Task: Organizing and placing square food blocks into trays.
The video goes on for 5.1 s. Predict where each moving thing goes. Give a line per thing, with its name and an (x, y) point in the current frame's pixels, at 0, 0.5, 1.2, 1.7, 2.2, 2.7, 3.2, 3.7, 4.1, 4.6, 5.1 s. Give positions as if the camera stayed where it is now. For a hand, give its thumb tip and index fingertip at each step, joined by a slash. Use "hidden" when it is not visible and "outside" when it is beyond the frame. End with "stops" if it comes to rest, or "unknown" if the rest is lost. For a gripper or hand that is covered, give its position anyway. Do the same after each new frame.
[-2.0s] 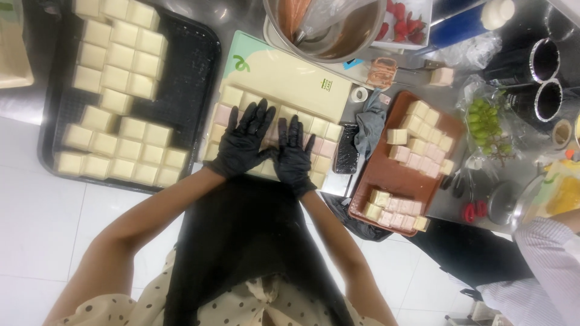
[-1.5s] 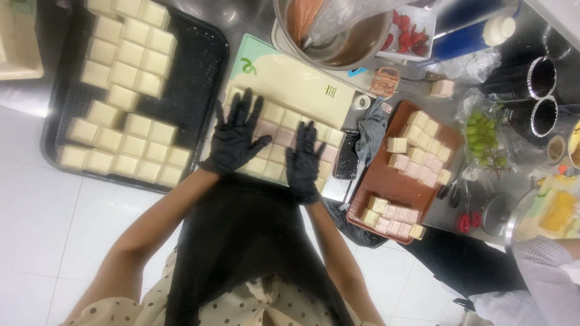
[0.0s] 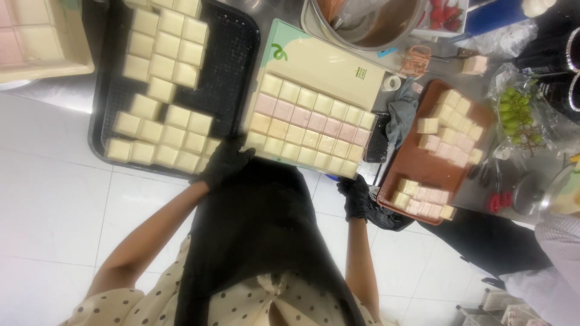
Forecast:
cream and green cutting board with rows of blocks: (313, 100) (312, 103) (313, 100) (309, 96) (303, 95) (290, 106) (278, 116) (277, 114) (266, 104) (306, 135) (319, 157)
left hand: (254, 151)/(243, 135) (248, 140)/(247, 130) (243, 148)/(241, 133) (236, 155)/(245, 155) (227, 131)/(242, 135) (223, 154)/(233, 155) (227, 170)/(220, 149) (210, 161)/(232, 164) (179, 143)/(206, 131) (271, 36)/(273, 40) (359, 88)/(338, 87)
right hand: (346, 178)/(346, 172) (362, 174)/(347, 172) (346, 175)/(356, 164) (351, 175)/(352, 163) (335, 175)/(338, 169) (335, 180)/(332, 171) (350, 172)/(348, 161) (291, 59)/(291, 41) (296, 48)/(300, 43) (370, 167)/(369, 151) (343, 208)/(341, 194)

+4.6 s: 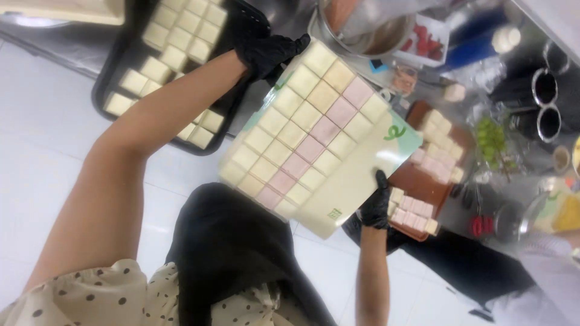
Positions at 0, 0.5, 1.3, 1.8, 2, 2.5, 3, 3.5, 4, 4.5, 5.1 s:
cream and green cutting board with rows of blocks: (317, 140) (322, 162) (310, 119) (293, 120) (307, 125) stops
white tape roll: (395, 95) (395, 95) (395, 95) (388, 100) (403, 94) (357, 152) (358, 156) (301, 156) (265, 126) stops
left hand: (303, 41)/(300, 47) (372, 99)/(349, 99) (263, 151)/(261, 157) (243, 164)/(234, 166) (260, 190)/(255, 179) (335, 177)/(341, 165) (330, 183)/(338, 164) (294, 166)/(284, 172) (267, 135)/(251, 129) (264, 132)/(254, 128) (262, 133)/(252, 127)
right hand: (377, 172)/(375, 160) (348, 214)/(344, 201) (319, 194)/(313, 185) (373, 110)/(379, 104) (382, 108)/(390, 105) (364, 181)/(367, 167) (335, 179)/(335, 172) (348, 180)/(349, 180) (350, 168)/(351, 172) stops

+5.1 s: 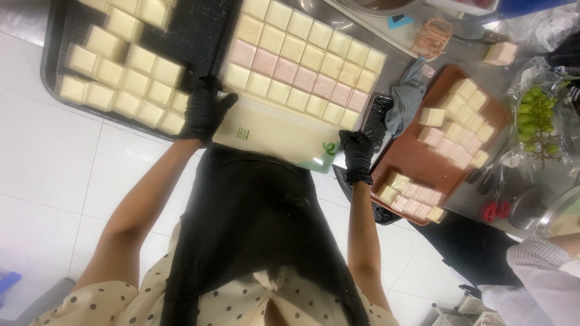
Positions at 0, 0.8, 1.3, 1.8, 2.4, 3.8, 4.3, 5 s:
white tape roll: (221, 96) hidden hidden hidden hidden outside outside outside
left hand: (236, 98)/(223, 91) (236, 98)/(221, 90) (236, 103)/(223, 94) (233, 105)/(222, 100) (362, 233)/(360, 221) outside outside (131, 15)/outside
right hand: (341, 133)/(344, 138) (269, 137)/(271, 112) (310, 162)/(311, 144) (305, 165)/(304, 146) (341, 186)/(340, 154) (322, 126)/(311, 111) (315, 132)/(304, 119) (322, 144)/(312, 134)

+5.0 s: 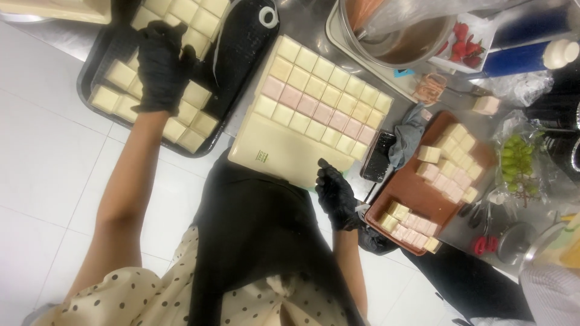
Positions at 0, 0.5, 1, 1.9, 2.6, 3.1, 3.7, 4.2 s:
cream square food block: (398, 211) (398, 211) (398, 211) (405, 212) (281, 146) (268, 128) stops
left hand: (183, 50)/(185, 31) (191, 70)/(183, 70) (194, 61)/(189, 59) (235, 93)/(229, 71) (271, 157)/(272, 132) (266, 140)/(258, 112) (269, 142)/(262, 111) (271, 145)/(266, 110)
right hand: (331, 171)/(321, 162) (315, 195)/(317, 182) (396, 218)/(402, 215) (389, 214)/(410, 207) (275, 159)/(287, 134) (270, 141)/(276, 120) (278, 146)/(279, 136) (276, 145)/(275, 155)

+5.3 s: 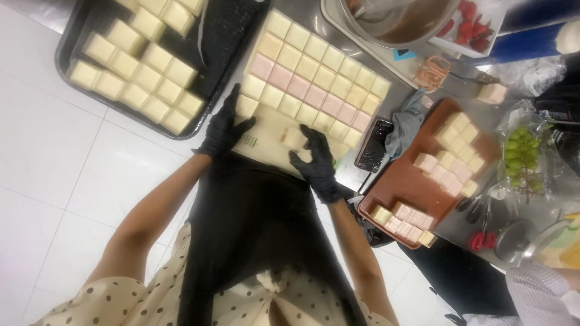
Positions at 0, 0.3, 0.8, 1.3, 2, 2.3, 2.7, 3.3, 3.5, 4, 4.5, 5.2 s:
cream square food block: (294, 139) (265, 115) stops
cream square food block: (448, 133) (448, 133) (448, 133) (448, 133) (441, 133) (398, 129) (286, 119) stops
cream square food block: (459, 121) (459, 121) (459, 121) (459, 121) (459, 121) (459, 121) (459, 121) (459, 121) (459, 121) (467, 118) (458, 118) (294, 133)
left hand: (255, 121)/(235, 83) (251, 124)/(237, 83) (257, 125)/(237, 83) (260, 117)/(238, 77) (254, 114)/(234, 76) (256, 115)/(236, 77) (259, 117)/(238, 79) (280, 122)/(248, 76) (282, 124)/(250, 77) (279, 122)/(247, 76) (281, 122)/(246, 78) (295, 142)/(283, 93)
right hand: (291, 152)/(303, 125) (263, 131)/(269, 101) (263, 129)/(271, 99) (352, 123)/(364, 110) (437, 142)/(435, 139) (395, 143)/(395, 141) (281, 132)/(280, 129) (281, 139)/(286, 138) (290, 136)/(297, 125) (433, 113)/(441, 107) (446, 124)/(471, 109) (289, 146)/(301, 120)

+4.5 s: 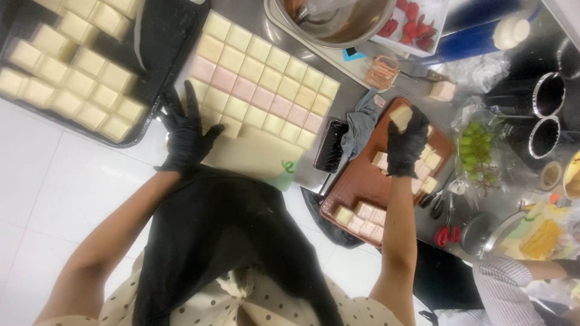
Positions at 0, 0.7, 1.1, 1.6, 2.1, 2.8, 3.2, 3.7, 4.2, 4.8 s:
cream square food block: (401, 117) (240, 138) hidden hidden hidden hidden hidden hidden hidden hidden
cream square food block: (415, 128) (415, 128) (415, 128) (414, 128) (280, 150) (262, 152) hidden hidden hidden hidden
cream square food block: (406, 141) (406, 141) (406, 141) (406, 141) (406, 141) (406, 141) (406, 141) (400, 134) (283, 161) (281, 159)
left hand: (225, 127)/(183, 84) (242, 147)/(223, 97) (246, 145)/(260, 127) (239, 142)/(254, 126) (244, 142)/(256, 125) (253, 157)/(264, 134) (257, 151)/(271, 135) (259, 154)/(271, 137) (259, 154)/(271, 136) (269, 165)/(284, 148)
right hand: (391, 122)/(411, 107) (240, 152)/(247, 125) (260, 156)/(272, 136) (408, 121)/(442, 119) (275, 167)/(287, 143) (255, 155)/(271, 133) (360, 143)/(376, 131) (392, 139)/(411, 126) (276, 172)/(286, 146) (272, 164)/(293, 148)

